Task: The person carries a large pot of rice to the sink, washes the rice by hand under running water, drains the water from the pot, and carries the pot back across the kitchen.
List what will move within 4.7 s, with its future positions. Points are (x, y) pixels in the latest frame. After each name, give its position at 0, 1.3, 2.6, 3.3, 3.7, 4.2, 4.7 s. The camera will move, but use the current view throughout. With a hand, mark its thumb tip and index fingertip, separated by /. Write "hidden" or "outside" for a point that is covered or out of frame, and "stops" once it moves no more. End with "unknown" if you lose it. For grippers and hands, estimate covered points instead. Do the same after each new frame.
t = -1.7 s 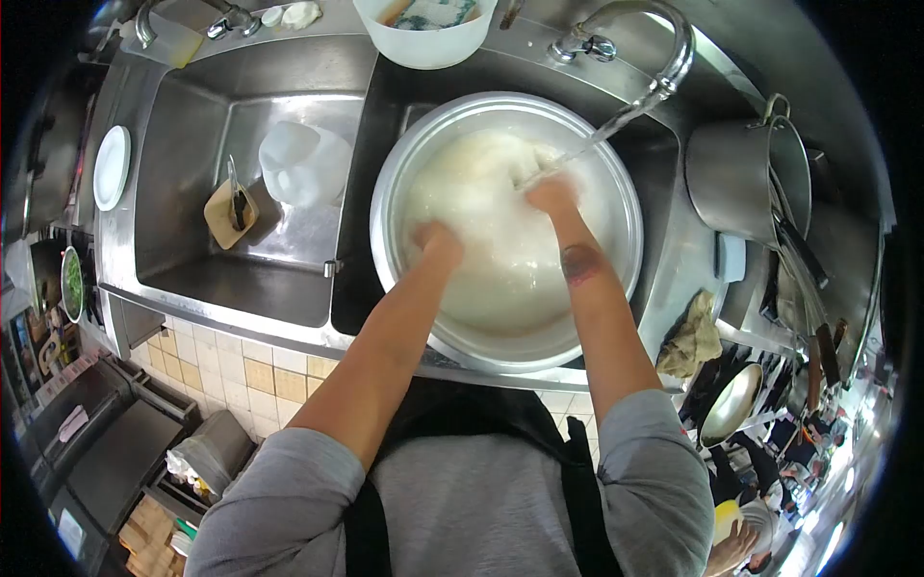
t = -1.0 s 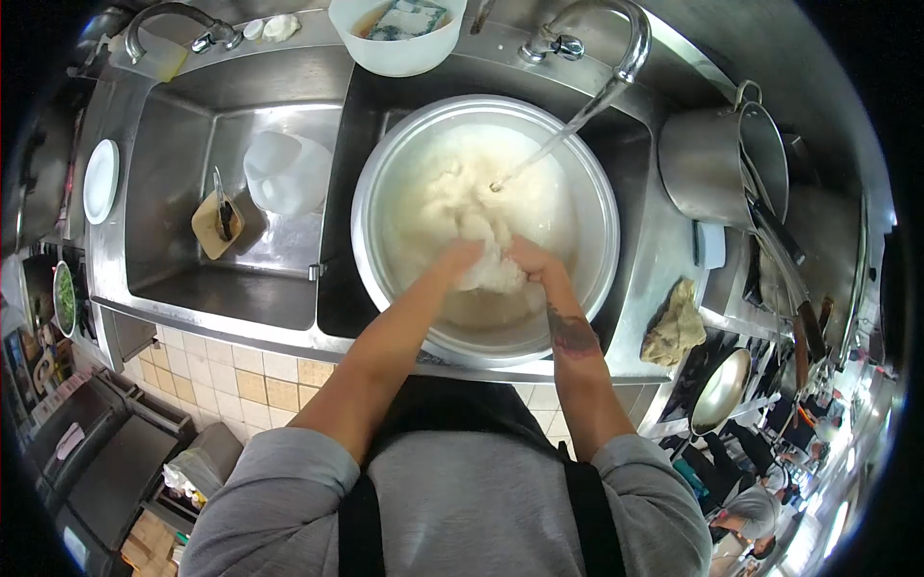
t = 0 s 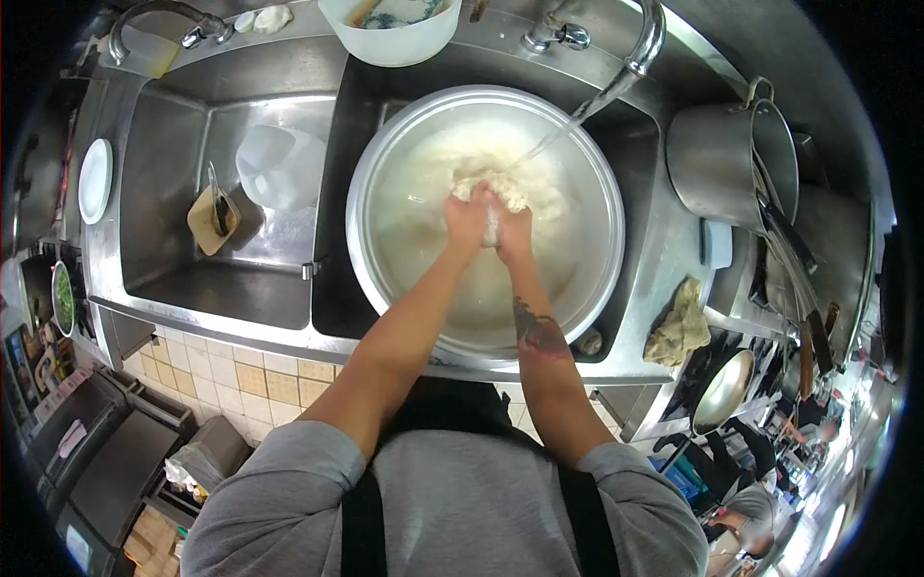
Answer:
left hand: (481, 183)/(485, 194) (457, 265)/(450, 256) (455, 230)/(426, 230) (471, 201)/(473, 190) (443, 199)/(439, 193) (457, 253)/(439, 251) (468, 245)/(468, 238)
right hand: (489, 195)/(491, 196) (506, 264)/(509, 272) (522, 235)/(533, 230) (487, 226)/(486, 217) (510, 203)/(513, 197) (513, 252)/(520, 257) (492, 255)/(497, 260)

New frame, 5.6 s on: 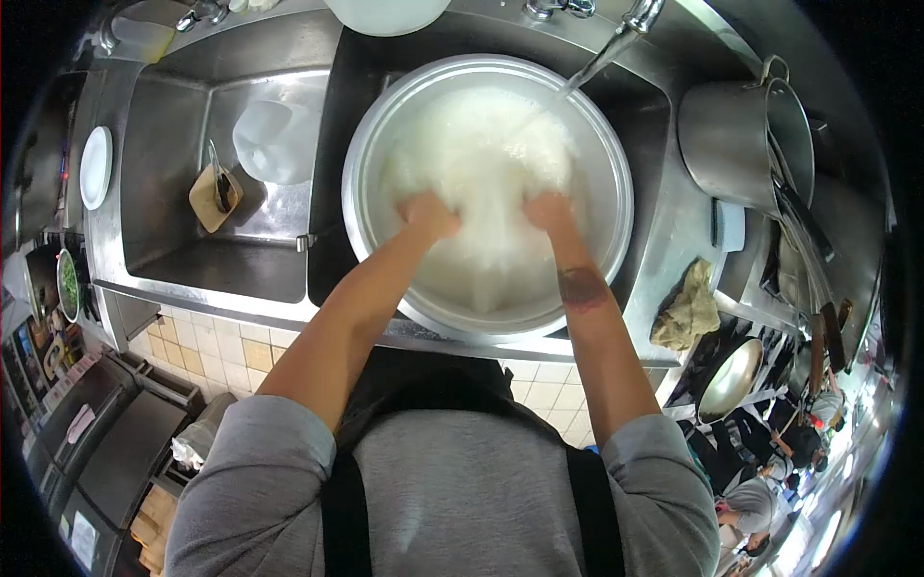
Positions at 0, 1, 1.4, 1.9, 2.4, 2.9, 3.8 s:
left hand: (452, 215)/(429, 212) (469, 163)/(473, 158) (439, 204)/(428, 189) (457, 232)/(465, 235) (449, 163)/(447, 155) (470, 179)/(473, 186) (450, 167)/(442, 159)
right hand: (530, 200)/(542, 193) (502, 171)/(502, 167) (534, 179)/(538, 176) (515, 243)/(521, 242) (516, 168)/(518, 178) (499, 195)/(505, 189) (531, 177)/(550, 177)

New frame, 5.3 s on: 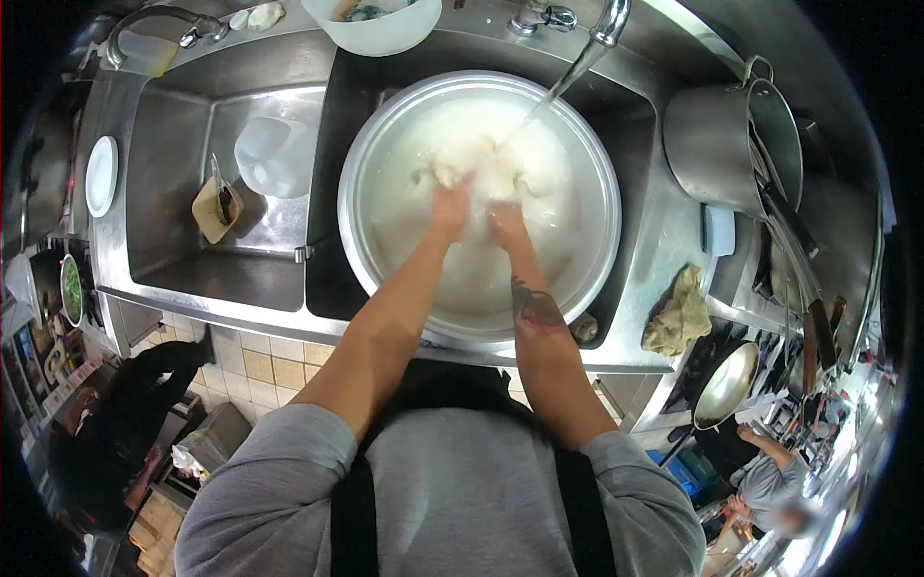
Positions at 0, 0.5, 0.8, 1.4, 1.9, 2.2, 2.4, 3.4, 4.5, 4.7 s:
left hand: (479, 195)/(462, 186) (478, 237)/(464, 209) (434, 223)/(429, 212) (547, 113)/(558, 105) (523, 156)/(498, 165) (405, 227)/(399, 234) (388, 260)/(382, 239) (387, 265)/(365, 267) (391, 250)/(366, 260) (396, 247)/(368, 257)
right hand: (482, 200)/(484, 187) (481, 165)/(486, 164) (460, 128)/(477, 129) (511, 111)/(506, 105) (564, 33)/(579, 12) (562, 12)/(556, 14) (559, 2)/(560, 33) (556, 112)/(562, 98) (541, 115)/(538, 104) (542, 116)/(537, 104)

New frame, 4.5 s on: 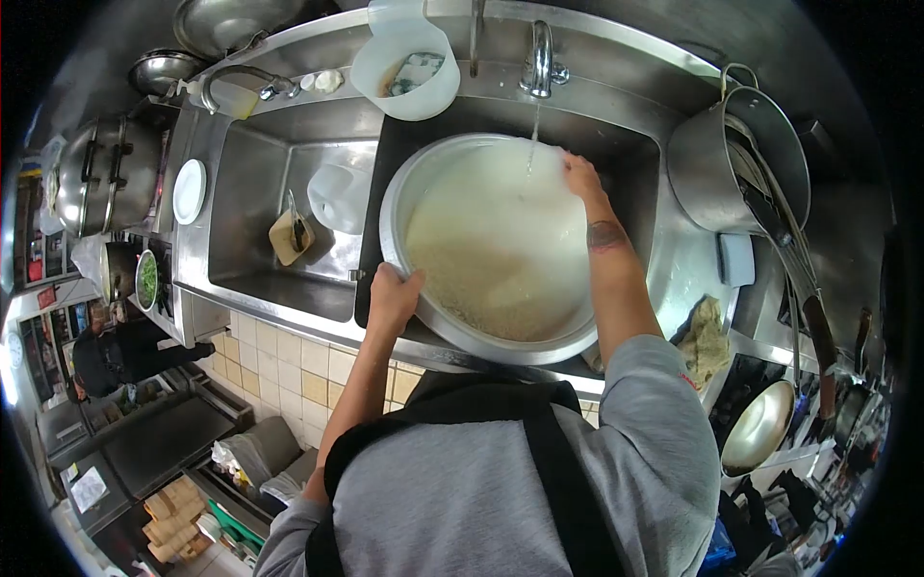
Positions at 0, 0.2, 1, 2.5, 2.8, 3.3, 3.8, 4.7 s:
large metal rice pot: (495, 248) (496, 248) (498, 242) (501, 233) (502, 233) (501, 233) (493, 250) (178, 506)
left hand: (420, 274)/(402, 282) (421, 271)/(401, 278) (428, 253)/(405, 262) (439, 225)/(419, 237) (438, 222)/(418, 234) (440, 221)/(418, 235) (412, 278)/(386, 283) (377, 338)/(377, 344)
right hand: (564, 164)/(562, 154) (564, 165)/(561, 155) (568, 166)/(564, 157) (557, 168)/(555, 162) (558, 168)/(555, 161) (555, 169)/(552, 159) (557, 165)/(565, 157) (562, 66)/(559, 67)

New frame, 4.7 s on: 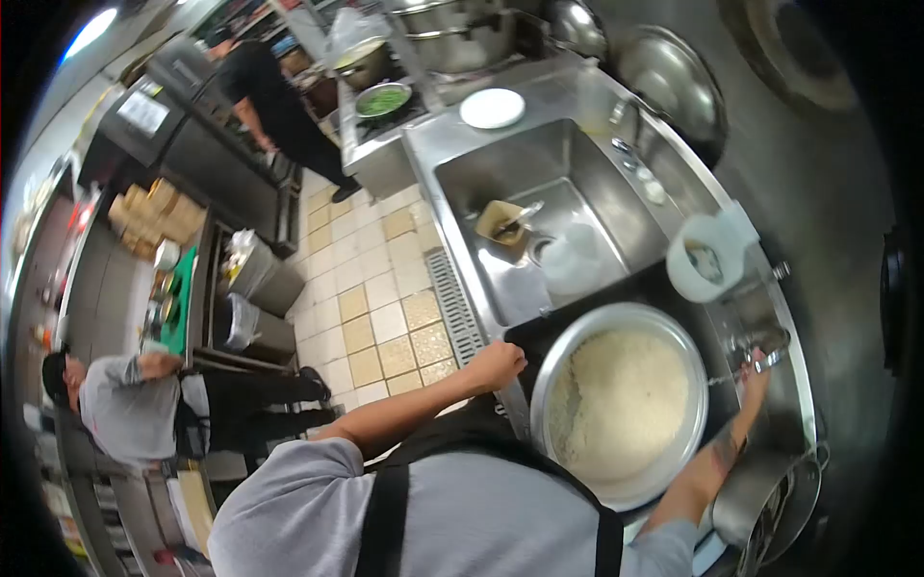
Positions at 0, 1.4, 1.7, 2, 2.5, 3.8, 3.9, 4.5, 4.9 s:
left hand: (526, 364)/(515, 365) (262, 241)/(262, 235) (196, 272)/(175, 272) (188, 273)/(167, 275) (188, 273)/(168, 273) (174, 261)/(165, 274) (200, 270)/(199, 261) (360, 352)/(376, 364) (369, 376)/(372, 378)
right hand: (756, 352)/(753, 350) (522, 379)/(551, 372) (520, 385)/(549, 382) (510, 375)/(539, 373) (518, 380)/(545, 378) (512, 378)/(539, 376) (514, 377)/(541, 376) (571, 400)/(595, 406) (665, 390)/(682, 396)

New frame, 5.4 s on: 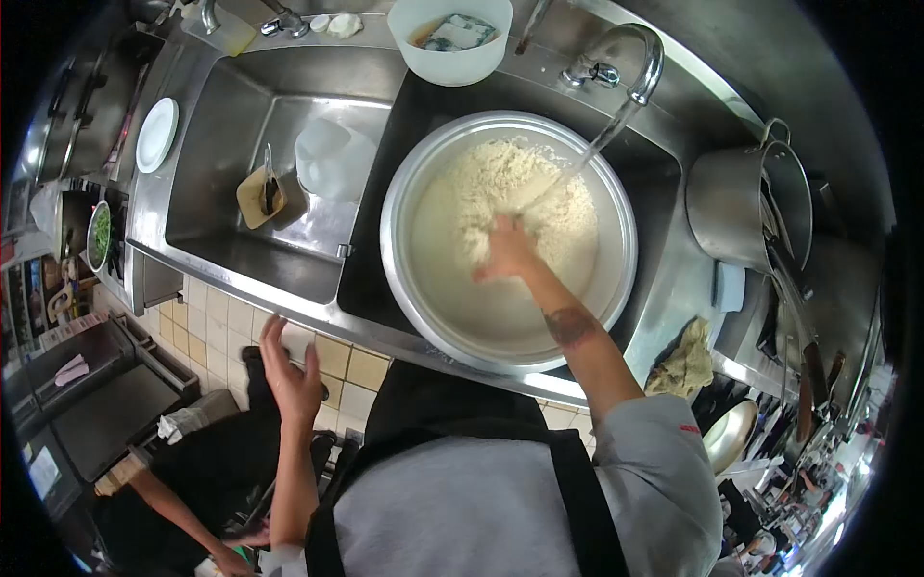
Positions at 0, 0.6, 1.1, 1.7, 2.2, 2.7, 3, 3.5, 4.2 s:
white rice: (513, 224) (509, 222) (512, 232) (507, 245) (504, 241) (510, 233) (510, 233) (509, 240) (507, 265)
left hand: (304, 349)/(284, 319) (514, 173)/(533, 160) (480, 211)/(465, 195) (512, 242)/(512, 247) (465, 204)/(455, 192) (515, 208)/(510, 215) (517, 198)/(504, 203) (485, 217)/(468, 202) (513, 266)/(514, 278)
right hand: (481, 272)/(495, 229) (523, 214)/(529, 196) (553, 234)/(571, 226) (515, 263)/(512, 242) (546, 227)/(568, 206) (518, 244)/(522, 222) (531, 205)/(548, 203) (546, 225)/(569, 211) (516, 276)/(508, 283)

